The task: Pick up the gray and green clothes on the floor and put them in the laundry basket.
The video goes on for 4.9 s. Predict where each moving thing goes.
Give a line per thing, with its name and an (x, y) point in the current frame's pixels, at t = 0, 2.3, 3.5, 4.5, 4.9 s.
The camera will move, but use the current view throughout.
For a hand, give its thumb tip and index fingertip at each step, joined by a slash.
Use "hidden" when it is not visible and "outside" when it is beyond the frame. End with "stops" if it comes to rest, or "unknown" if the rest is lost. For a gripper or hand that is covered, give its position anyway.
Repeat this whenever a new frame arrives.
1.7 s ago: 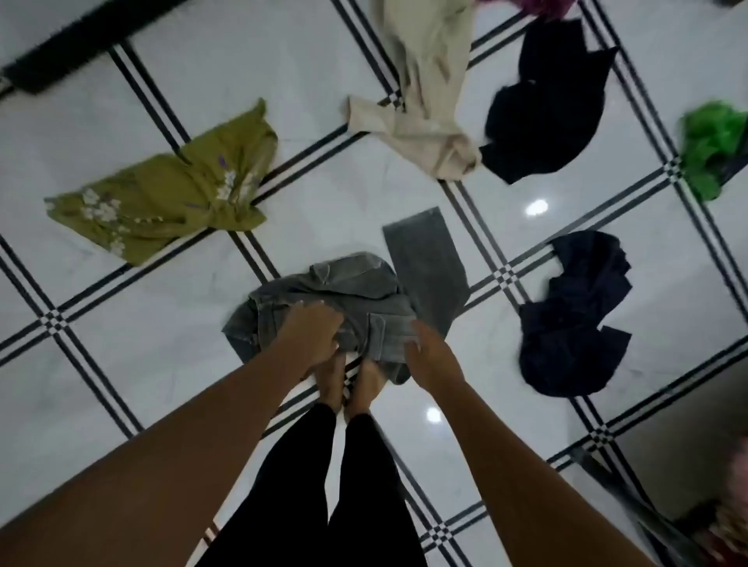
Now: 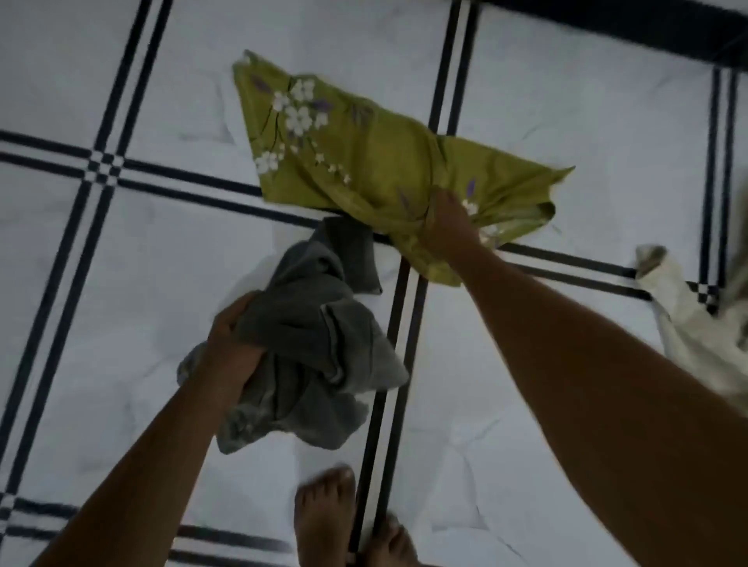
gray jeans: (306, 339) hidden hidden hidden outside
olive green floral garment: (392, 170) hidden hidden hidden outside

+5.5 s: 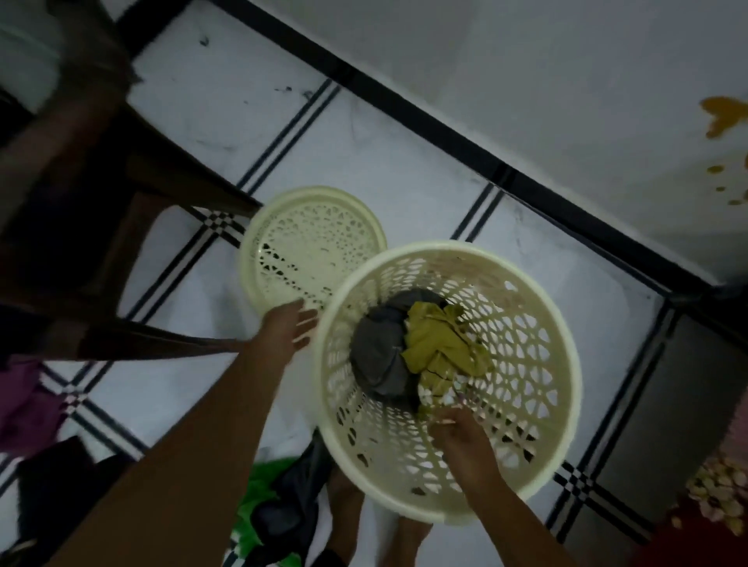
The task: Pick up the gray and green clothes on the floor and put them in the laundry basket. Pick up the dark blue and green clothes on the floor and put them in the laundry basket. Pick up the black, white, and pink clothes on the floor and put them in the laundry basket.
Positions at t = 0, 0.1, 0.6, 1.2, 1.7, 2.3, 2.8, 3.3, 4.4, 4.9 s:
navy blue garment: hidden hidden outside outside outside outside outside (451, 518) outside hidden
bright green and gray garment: (278, 505) (278, 505) (278, 505) (278, 505) (278, 505) outside outside (631, 469) outside hidden
left hand: (305, 299)/(311, 304) (286, 318)/(286, 310) outside outside outside outside unknown
right hand: (430, 430)/(430, 420) (409, 436)/(403, 432) outside outside outside outside outside (505, 526)/(528, 435) outside outside

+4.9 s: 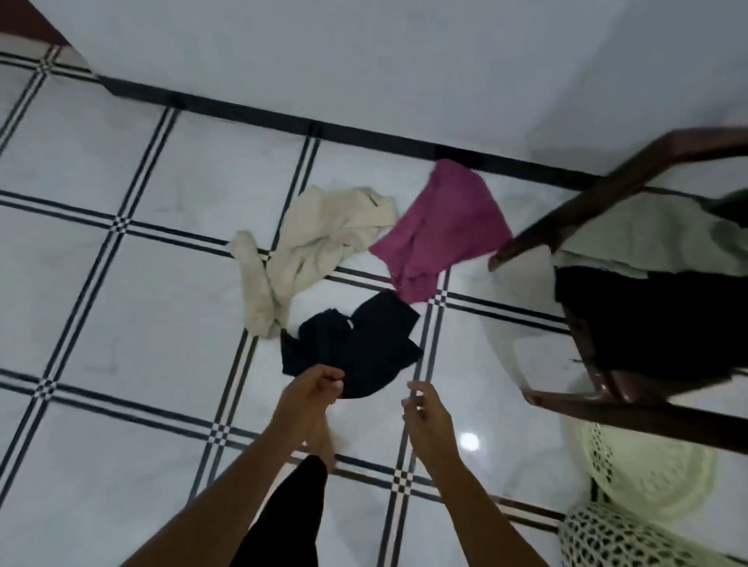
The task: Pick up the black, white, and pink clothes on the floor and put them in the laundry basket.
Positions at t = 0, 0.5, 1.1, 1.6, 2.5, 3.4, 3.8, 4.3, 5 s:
black garment with label: (353, 345) (353, 345) (332, 326) (290, 299) (355, 303) outside outside outside outside
cream white garment: (306, 246) (306, 246) (306, 246) (309, 248) (363, 261) hidden hidden outside outside
pink beaded garment: (444, 228) (444, 228) (444, 228) (444, 228) (419, 254) outside outside outside outside
cream plastic laundry basket: (631, 540) (631, 540) (631, 540) (631, 540) (631, 540) (631, 540) (631, 540) (631, 540) outside
left hand: (339, 392)/(345, 381) (336, 336)/(334, 331) (317, 323)/(317, 318) (277, 295)/(268, 278) (355, 292)/(355, 286) unknown
right hand: (408, 405)/(404, 392) (371, 308)/(365, 301) (341, 280)/(342, 263) (310, 258)/(313, 260) (397, 270)/(391, 260) unknown

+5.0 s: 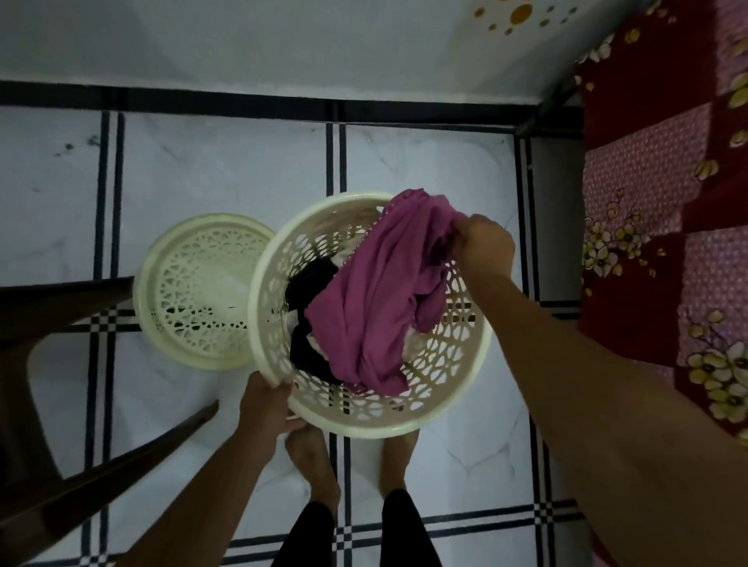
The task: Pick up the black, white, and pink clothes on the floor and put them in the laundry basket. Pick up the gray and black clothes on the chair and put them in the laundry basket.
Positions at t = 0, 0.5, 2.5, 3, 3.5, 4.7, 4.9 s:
pink beaded garment: (383, 292) (354, 268) (354, 268) (354, 268) (354, 268) hidden hidden
light gray-green trousers: outside outside outside hidden hidden (325, 145) (359, 203)
black trousers: hidden hidden outside outside hidden (242, 246) (269, 276)
cream plastic laundry basket: (370, 316) (355, 277) (350, 253) stops
left hand: (290, 380)/(286, 371) (260, 308)/(259, 308) outside outside unknown
right hand: (469, 235)/(462, 236) (355, 380)/(363, 351) outside unknown

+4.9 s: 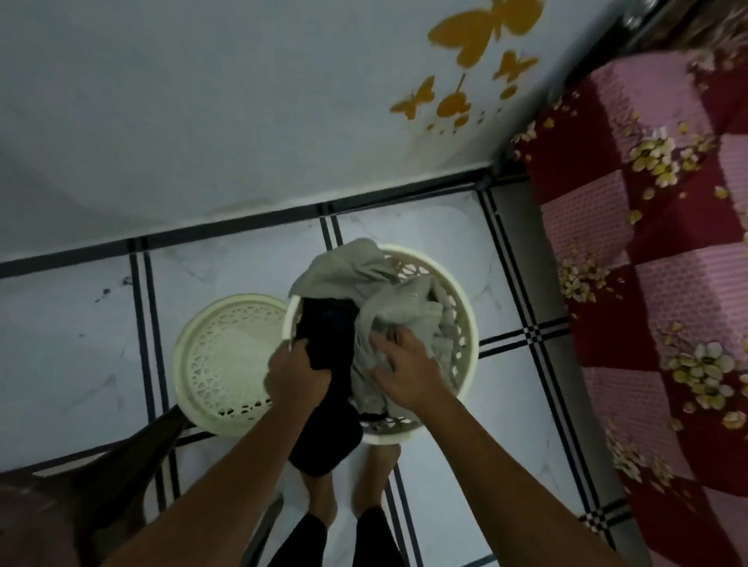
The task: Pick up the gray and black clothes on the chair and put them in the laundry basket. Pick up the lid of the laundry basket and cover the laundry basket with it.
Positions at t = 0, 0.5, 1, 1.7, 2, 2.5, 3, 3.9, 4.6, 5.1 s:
light gray-green trousers: (392, 316) (375, 304) (378, 317) (415, 330) (388, 321) (384, 319) hidden hidden hidden hidden
black trousers: (325, 380) (333, 359) (331, 353) (343, 346) (338, 352) (338, 352) (338, 352) hidden hidden hidden
cream perforated basket lid: (240, 365) (240, 365) (240, 365) (240, 365) (240, 365) (240, 365) (245, 350) (387, 334) (429, 304) (518, 167)
cream plastic laundry basket: (383, 345) (383, 345) (383, 345) (383, 345) (383, 345) (383, 345) (383, 345) (383, 345) (425, 321) (488, 235)
left hand: (331, 369)/(304, 341) (351, 399)/(343, 428) (363, 383)/(364, 345) (338, 350)/(337, 337) (313, 372)/(303, 340) (213, 403)/(219, 410) (206, 416)/(219, 416) (317, 353)/(294, 347) (402, 327)/(341, 341) (486, 227)/(472, 213)
right hand: (366, 362)/(371, 331) (352, 351)/(358, 314) (333, 244)/(345, 239) (415, 354)/(418, 350) (376, 334)/(386, 320) (265, 438)/(248, 442) (286, 426)/(282, 422) (479, 347)/(478, 328) (425, 401)/(441, 359) (502, 241)/(517, 199)

